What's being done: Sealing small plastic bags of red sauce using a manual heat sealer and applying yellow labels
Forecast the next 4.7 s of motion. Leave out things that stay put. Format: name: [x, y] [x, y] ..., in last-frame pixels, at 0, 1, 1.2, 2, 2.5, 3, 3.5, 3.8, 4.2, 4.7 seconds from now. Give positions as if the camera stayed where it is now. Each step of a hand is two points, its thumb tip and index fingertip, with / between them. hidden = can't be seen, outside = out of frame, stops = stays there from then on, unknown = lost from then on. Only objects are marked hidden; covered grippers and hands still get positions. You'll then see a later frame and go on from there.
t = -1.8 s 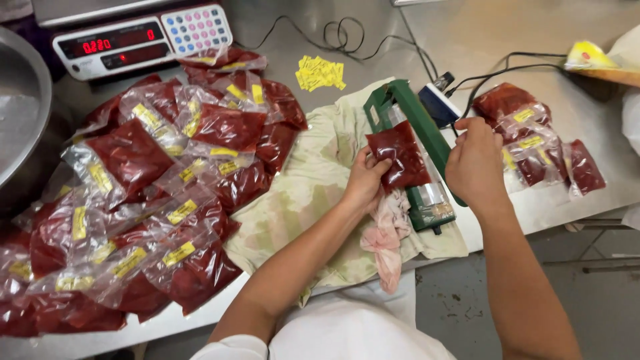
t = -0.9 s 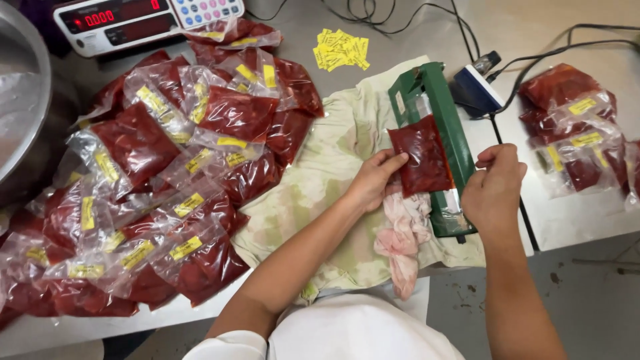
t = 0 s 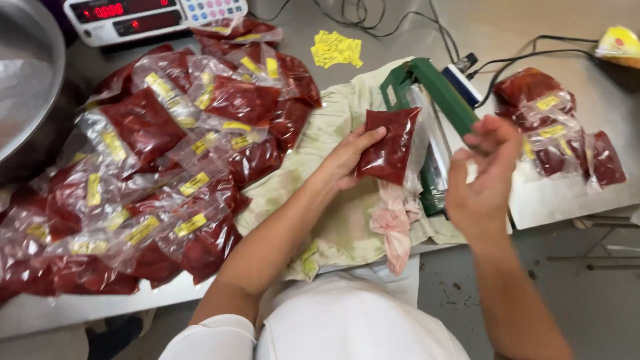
small bag of red sauce: [390, 146] [313, 192] [313, 190] [307, 196] [305, 192] stops
yellow label: hidden hidden hidden hidden [350, 114] [334, 211] [330, 207] [332, 205] [332, 206] [321, 187]
left hand: [385, 133]/[387, 125] [319, 203]/[323, 177] [320, 204]/[325, 176] [325, 231]/[321, 235] [323, 218]/[321, 228] [317, 218]/[313, 221] [316, 222]/[314, 223] [319, 222]/[315, 223] [320, 223]/[316, 224] [297, 201]/[291, 179]
right hand: [463, 152]/[483, 120] [377, 133]/[375, 136] [377, 101]/[369, 104] [374, 74]/[379, 64] [364, 129]/[358, 124] [346, 221]/[348, 213] [339, 197]/[351, 189] [346, 204]/[345, 205] [333, 197]/[338, 206] [323, 199]/[322, 203]

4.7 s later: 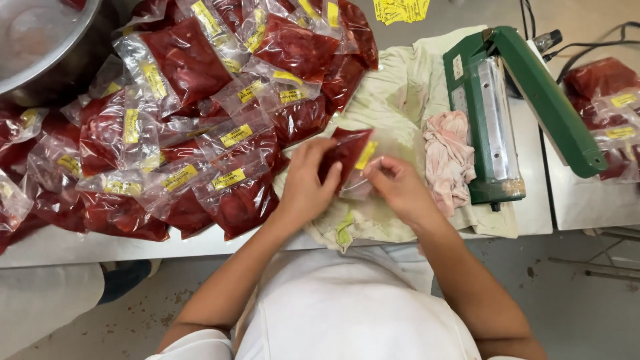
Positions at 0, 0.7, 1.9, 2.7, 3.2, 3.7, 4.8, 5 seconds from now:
small bag of red sauce: [348, 157] [473, 113] [451, 126] [458, 116] [411, 167] [531, 286] hidden hidden
green heat sealer: [505, 113] [505, 113] [492, 107] [514, 114] [502, 111] stops
yellow label: [366, 155] [503, 104] [470, 115] [484, 104] [438, 156] [540, 268] hidden hidden
left hand: [339, 167]/[335, 142] [472, 116]/[460, 102] [448, 124]/[448, 113] [458, 105]/[454, 105] [404, 163]/[401, 139] [370, 256]/[381, 234] [186, 147]/[100, 137] [169, 108]/[141, 99]
right hand: [365, 168]/[363, 172] outside [519, 153]/[525, 129] [583, 109]/[593, 83] [442, 162]/[438, 170] [546, 273]/[540, 282] unknown

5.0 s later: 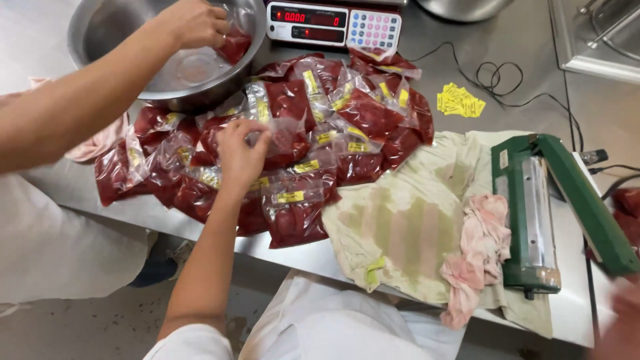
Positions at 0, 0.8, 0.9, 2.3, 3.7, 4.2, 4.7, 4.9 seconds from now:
small bag of red sauce: [277, 143] [413, 240] [416, 244] [473, 265] [512, 212] stops
green heat sealer: [543, 210] [543, 210] [543, 210] [543, 210] [543, 210] [543, 210] [532, 210] [529, 208]
left hand: [276, 139]/[261, 129] [392, 222]/[394, 225] [398, 221]/[398, 224] [455, 241]/[459, 239] [531, 207]/[495, 194] [533, 209]/[502, 196] [539, 202]/[503, 194] [536, 199]/[508, 196]
right hand: [597, 273]/[593, 256] [445, 246]/[442, 245] [451, 249]/[448, 250] [527, 270]/[522, 274] [559, 243]/[559, 250] [607, 212]/[592, 218] [581, 239]/[593, 223] [581, 246]/[587, 228]

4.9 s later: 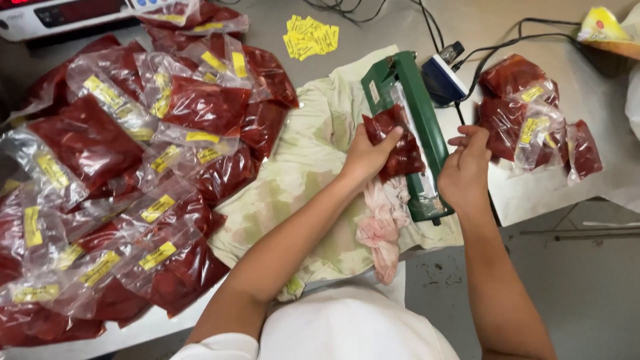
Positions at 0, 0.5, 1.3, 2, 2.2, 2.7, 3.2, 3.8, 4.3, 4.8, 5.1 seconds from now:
small bag of red sauce: [396, 143] [395, 142] [396, 142] [339, 226] [340, 254] [343, 240] [361, 262] [406, 177] [398, 142] stops
left hand: [410, 130]/[387, 131] [393, 133]/[382, 129] [391, 128]/[384, 122] [341, 195]/[348, 216] [334, 204]/[338, 195] outside [334, 246]/[359, 240] [407, 177]/[396, 167] [397, 140]/[386, 131] [397, 140]/[388, 129] [396, 140]/[383, 125]
right hand: [462, 154]/[462, 134] [461, 153]/[457, 132] [462, 143]/[457, 127] [361, 225]/[364, 217] [365, 251]/[374, 249] [391, 258]/[378, 239] [389, 251]/[394, 268] [439, 159]/[457, 169] [432, 119]/[428, 118] [501, 101]/[487, 104] [465, 143]/[464, 132]

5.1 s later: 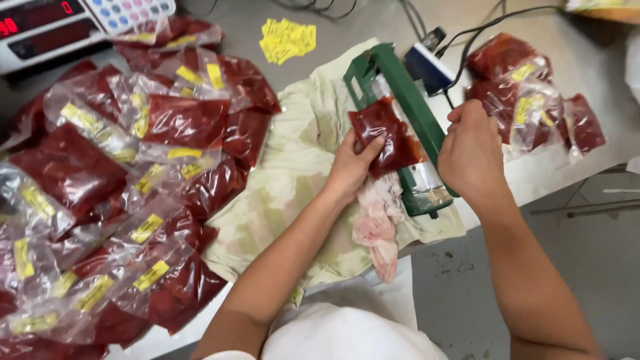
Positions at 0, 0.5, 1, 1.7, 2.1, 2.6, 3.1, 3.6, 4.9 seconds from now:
small bag of red sauce: [387, 137] [383, 145] [386, 144] [350, 149] [295, 221] [292, 227] [292, 228] [290, 234] [267, 225]
pink rag: [378, 225] [378, 225] [378, 225] [378, 225] [378, 225] [378, 225] [361, 213] [323, 222] [343, 231]
left hand: [384, 140]/[370, 126] [375, 136]/[366, 133] [374, 133]/[374, 137] [349, 135]/[350, 125] [286, 211]/[282, 198] [291, 227]/[287, 197] [296, 226]/[292, 197] [294, 230]/[289, 198] [303, 264]/[291, 263]
right hand: [455, 137]/[453, 125] [454, 160]/[447, 146] [454, 160]/[446, 149] [429, 177]/[439, 150] [334, 206]/[336, 215] [341, 203]/[341, 206] [371, 194]/[367, 170] [347, 235]/[325, 212] [334, 216]/[336, 193]

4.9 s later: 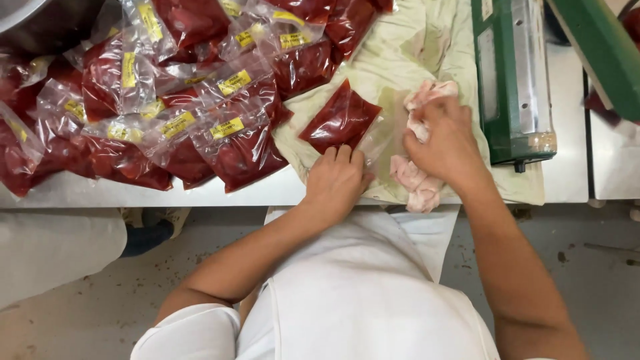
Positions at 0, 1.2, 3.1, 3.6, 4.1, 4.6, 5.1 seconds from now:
small bag of red sauce: [343, 121] [345, 114] hidden hidden [345, 128] [347, 125] [358, 122]
pink rag: [422, 145] [403, 161] [376, 149] [400, 157] [396, 163] [396, 143] [474, 101]
left hand: [363, 172]/[353, 166] [356, 153]/[350, 155] unknown
right hand: [409, 137]/[419, 115] [391, 183]/[384, 169] [371, 161]/[364, 152] [369, 164]/[370, 151] [375, 175]/[362, 158] [388, 151]/[392, 126] [400, 122]/[413, 119]

